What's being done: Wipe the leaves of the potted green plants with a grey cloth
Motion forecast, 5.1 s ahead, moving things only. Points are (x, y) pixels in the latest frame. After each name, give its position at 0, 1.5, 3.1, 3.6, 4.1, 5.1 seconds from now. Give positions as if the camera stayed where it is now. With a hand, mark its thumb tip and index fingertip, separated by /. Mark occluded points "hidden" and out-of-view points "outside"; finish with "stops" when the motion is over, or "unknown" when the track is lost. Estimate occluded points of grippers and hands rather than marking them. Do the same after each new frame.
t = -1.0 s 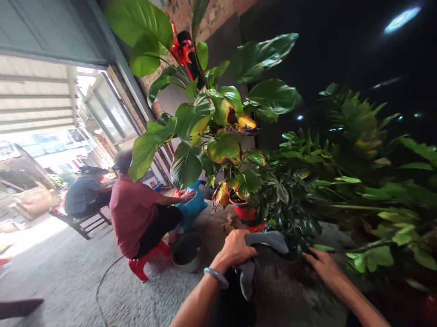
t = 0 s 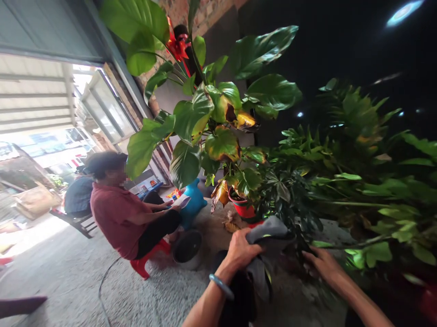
grey cloth with yellow-green underside: (268, 233) (283, 249) (279, 239) (284, 253) (287, 247) (282, 257)
left hand: (263, 245)/(261, 240) (267, 264)/(265, 254) (266, 251)/(261, 240) (273, 274)/(269, 257) (271, 261)/(266, 247) (272, 272)/(269, 257)

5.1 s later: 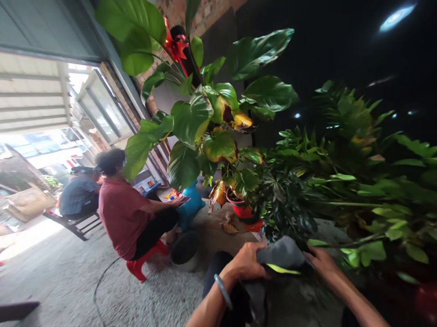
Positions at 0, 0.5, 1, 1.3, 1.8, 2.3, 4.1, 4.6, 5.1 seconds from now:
grey cloth with yellow-green underside: (279, 257) (304, 231) (294, 224) (270, 230) (267, 233) (273, 258) (263, 212) (281, 270) (252, 248)
left hand: (269, 272)/(266, 258) (283, 246)/(280, 237) (276, 241)/(276, 230) (256, 237)/(254, 229) (254, 243)/(252, 236) (262, 273)/(256, 265) (259, 232)/(254, 225) (270, 293)/(264, 279) (247, 269)/(241, 262)
right hand: (299, 250)/(300, 255) (290, 246)/(291, 251) unknown

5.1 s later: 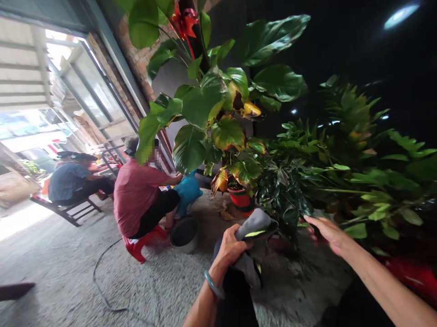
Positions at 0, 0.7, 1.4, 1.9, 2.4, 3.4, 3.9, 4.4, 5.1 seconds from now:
grey cloth with yellow-green underside: (254, 228) (260, 194) (265, 203) (269, 209) (252, 199) (283, 221) (279, 222) (276, 222) (285, 226)
left hand: (249, 245)/(244, 239) (262, 212)/(256, 209) unknown

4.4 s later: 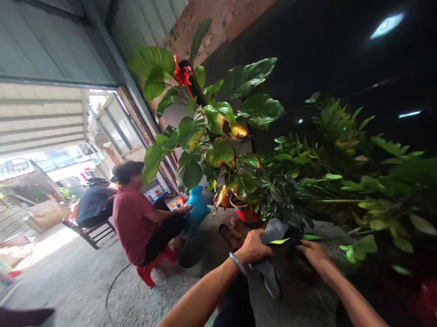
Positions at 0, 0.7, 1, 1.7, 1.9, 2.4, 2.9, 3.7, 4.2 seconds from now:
grey cloth with yellow-green underside: (274, 236) (280, 240) (276, 191) (283, 228) (271, 225) (277, 242) (268, 239) (255, 196) (282, 253)
left hand: (271, 253)/(269, 242) (261, 247)/(261, 240) (269, 213)/(265, 205) (272, 241)/(267, 233) (258, 234)/(252, 228) (262, 249)/(257, 242) (263, 252)/(258, 246) (252, 212)/(245, 209) (265, 254)/(260, 247)
right hand: (293, 245)/(291, 246) (294, 246)/(297, 251) (292, 243)/(291, 245) (294, 245)/(296, 247) (300, 245)/(300, 247) (301, 246)/(298, 247) (298, 246)/(296, 246) (300, 246)/(299, 248) (301, 247)/(303, 251)

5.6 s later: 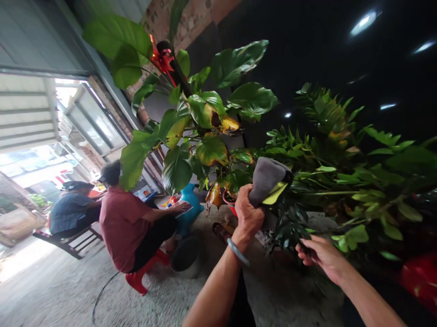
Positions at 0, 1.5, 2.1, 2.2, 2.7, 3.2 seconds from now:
grey cloth with yellow-green underside: (269, 183) (276, 233) (279, 238) (272, 216) (281, 232) (282, 241)
left hand: (262, 205)/(258, 190) (264, 245)/(261, 237) (269, 251)/(264, 243) (262, 229)/(257, 223) (267, 243)/(262, 236) (269, 251)/(264, 244)

